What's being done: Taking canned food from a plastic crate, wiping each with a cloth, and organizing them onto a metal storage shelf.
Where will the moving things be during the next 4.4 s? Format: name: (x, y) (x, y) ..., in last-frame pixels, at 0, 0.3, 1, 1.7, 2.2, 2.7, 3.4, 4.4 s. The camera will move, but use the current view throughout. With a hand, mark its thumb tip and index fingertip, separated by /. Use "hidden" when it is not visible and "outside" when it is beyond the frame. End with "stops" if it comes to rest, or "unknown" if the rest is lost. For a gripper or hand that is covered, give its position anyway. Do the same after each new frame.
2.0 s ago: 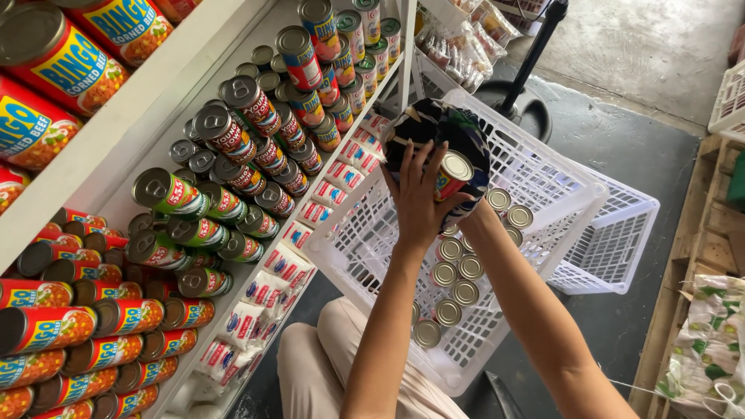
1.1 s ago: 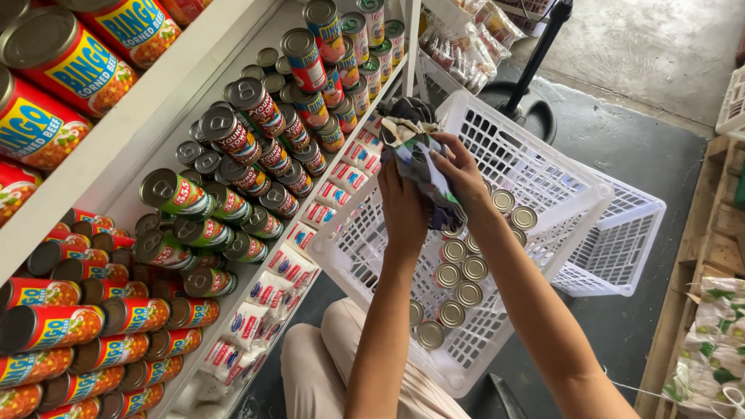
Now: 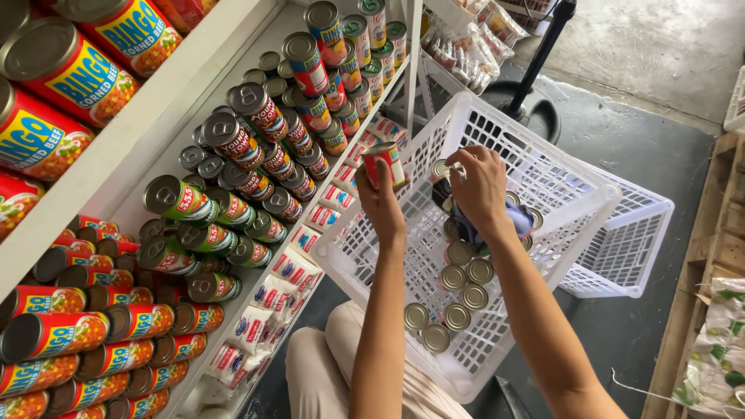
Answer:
red Bingo corned beef can: (384, 166) (404, 177) (419, 166) (387, 178) outside outside outside hidden
left hand: (377, 164)/(378, 159) (366, 170)/(402, 169) (437, 179)/(403, 154) (399, 199)/(363, 173) (2, 71)/outside outside outside (357, 38)/(353, 25)
right hand: (452, 171)/(449, 163) (434, 169)/(426, 148) (439, 169)/(437, 147) (409, 184)/(404, 169) outside outside outside (425, 112)/(391, 52)

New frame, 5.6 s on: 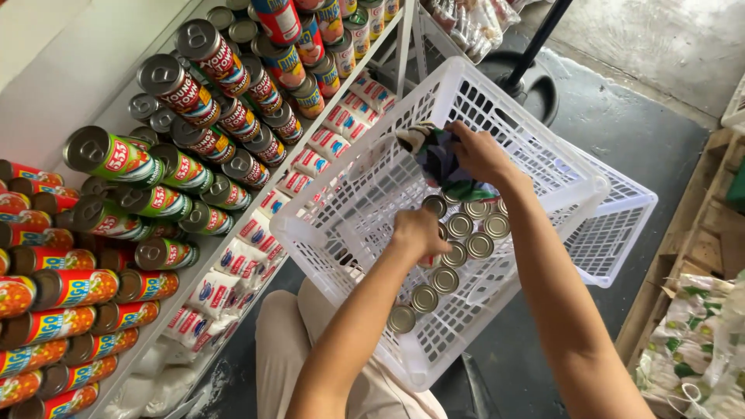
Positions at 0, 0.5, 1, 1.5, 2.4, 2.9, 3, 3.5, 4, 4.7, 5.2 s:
patterned cloth: (442, 161) (394, 146) (405, 138) (427, 135) (455, 116) (459, 116) (461, 113) (453, 110) (435, 138) (451, 143) (461, 152)
red Bingo corned beef can: (431, 247) (425, 221) (417, 189) (408, 149) (443, 136) (443, 134) (446, 130) (438, 140) (420, 152) (426, 152) (421, 146)
left hand: (445, 248)/(426, 230) (395, 148)/(370, 122) (391, 140)/(388, 138) (428, 151)/(395, 125) (464, 178)/(431, 128) (453, 170)/(423, 125) (446, 166)/(422, 124) (453, 162)/(424, 124) (447, 165)/(415, 128) (441, 167)/(410, 126) (429, 166)/(406, 126)
right hand: (454, 148)/(447, 130) (421, 138)/(409, 109) (426, 128)/(423, 104) (439, 145)/(431, 134) (484, 200)/(472, 188) (465, 161)/(453, 153) (451, 134)/(439, 128) (452, 116)/(442, 114) (447, 127)/(445, 111) (452, 129)/(458, 117) (449, 155)/(447, 134)

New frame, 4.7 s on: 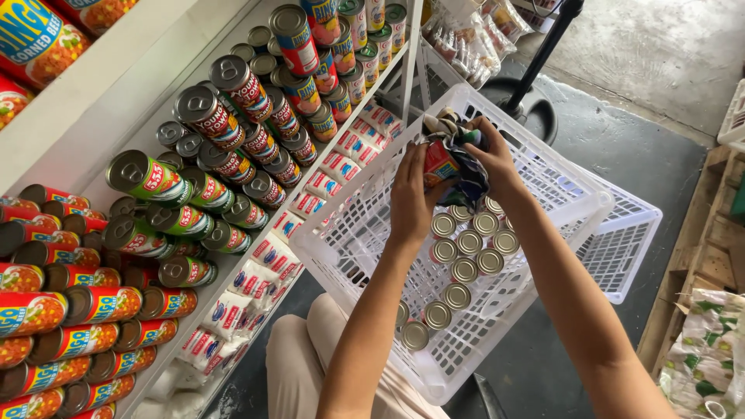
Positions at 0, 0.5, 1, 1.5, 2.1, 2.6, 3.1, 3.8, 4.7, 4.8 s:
patterned cloth: (461, 157) (470, 166) (454, 204) stops
red Bingo corned beef can: (438, 164) (433, 160) (420, 157) (427, 168) (216, 41) outside outside outside outside outside
left hand: (452, 178)/(423, 141) (440, 178)/(419, 142) (419, 158)/(409, 152) (441, 177)/(417, 155) (243, 100)/(134, 16) outside outside outside outside outside
right hand: (461, 144)/(467, 134) (459, 168)/(457, 149) (451, 145)/(453, 131) (448, 155)/(442, 143) (253, 48)/(237, 11) outside outside outside outside outside

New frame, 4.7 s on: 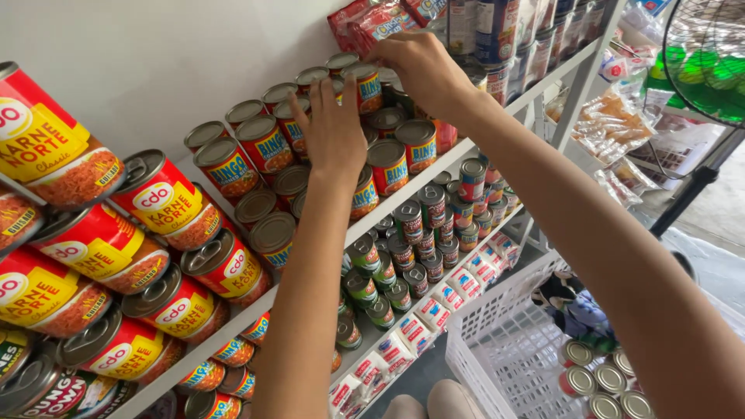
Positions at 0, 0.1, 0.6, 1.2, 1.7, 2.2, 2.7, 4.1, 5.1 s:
patterned cloth: (576, 308) (576, 308) (576, 308) (572, 292) (572, 284) (654, 250) (586, 266) (586, 246) (595, 257)
red Bingo corned beef can: hidden hidden hidden (563, 339) (563, 336) (589, 306) hidden (601, 271) (599, 279)
left hand: (349, 126)/(347, 76) (354, 120)/(342, 65) (544, 241)/(555, 217) (566, 360)/(564, 355) (565, 368)/(576, 351) (590, 311)/(580, 286) (582, 270)/(532, 243) (636, 298)/(576, 254) (622, 284)/(585, 252)
right hand: (385, 64)/(371, 54) (417, 77)/(389, 69) (571, 258)/(558, 256) (574, 317)/(554, 310) (570, 293)/(580, 276) (690, 248)/(677, 230) (592, 279)/(585, 231) (586, 288)/(584, 265) (607, 268)/(591, 265)

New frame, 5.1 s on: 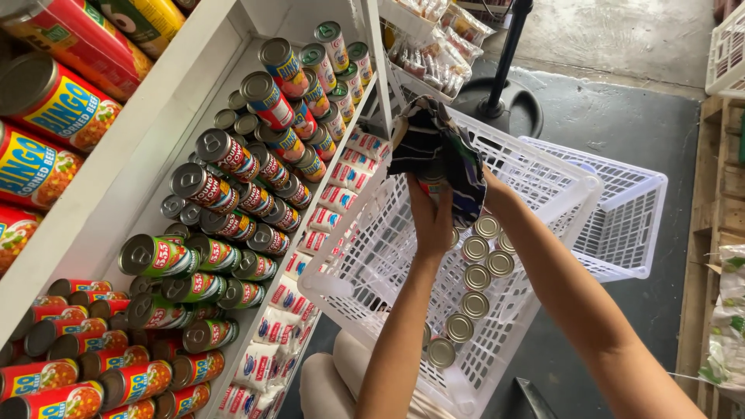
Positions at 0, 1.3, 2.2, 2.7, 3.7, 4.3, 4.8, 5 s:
patterned cloth: (436, 151) (438, 167) (440, 162) (438, 164) (462, 254) stops
red Bingo corned beef can: (431, 183) (422, 179) (423, 180) (423, 181) (403, 182) (404, 176) (402, 187) (364, 197)
left hand: (447, 183)/(411, 156) (444, 185)/(403, 153) (445, 192)/(416, 161) (437, 191)/(412, 164) (375, 173)/(409, 170) (377, 177)/(421, 162) (373, 187)/(391, 184) (353, 209)/(356, 193)
right hand: (452, 158)/(439, 159) (447, 161)/(436, 138) (439, 160)/(446, 135) (445, 172)/(439, 146) (427, 164)/(418, 153) (420, 199)/(413, 156) (424, 180)/(414, 162) (391, 188)/(382, 170)

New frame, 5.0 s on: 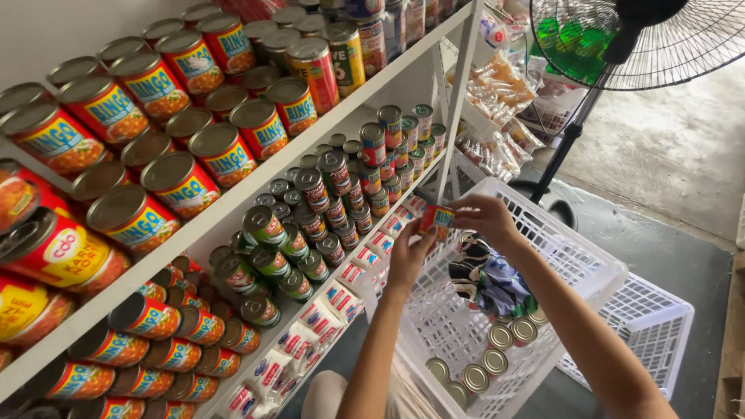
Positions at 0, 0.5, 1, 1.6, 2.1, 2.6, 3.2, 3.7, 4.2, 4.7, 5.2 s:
patterned cloth: (491, 279) (491, 279) (491, 279) (491, 279) (491, 279) (491, 279) (485, 259) (483, 261) (517, 208) (475, 234) (501, 210)
red Bingo corned beef can: (436, 222) (201, 159) (106, 153) (95, 158) (60, 165) hidden hidden hidden hidden hidden hidden
red Bingo corned beef can: hidden hidden hidden hidden hidden hidden (468, 368) (469, 365) (466, 233) (477, 230) (490, 226)
left hand: (427, 228)/(428, 220) (238, 201)/(176, 168) (227, 212)/(169, 180) (198, 203)/(158, 184) (276, 201)/(222, 168) (453, 245)/(451, 235) (486, 371)/(475, 346) (469, 366)/(462, 353) (482, 233)/(464, 220) (459, 226)/(446, 211) (494, 237)/(471, 213)
right hand: (457, 223)/(452, 209) (245, 156)/(240, 136) (131, 146)/(127, 124) (122, 150)/(115, 128) (236, 170)/(196, 153) (475, 229)/(468, 221) (483, 276)/(473, 258) (489, 271)/(479, 258) (535, 203)/(513, 191) (476, 216)/(464, 223) (511, 213)/(484, 212)

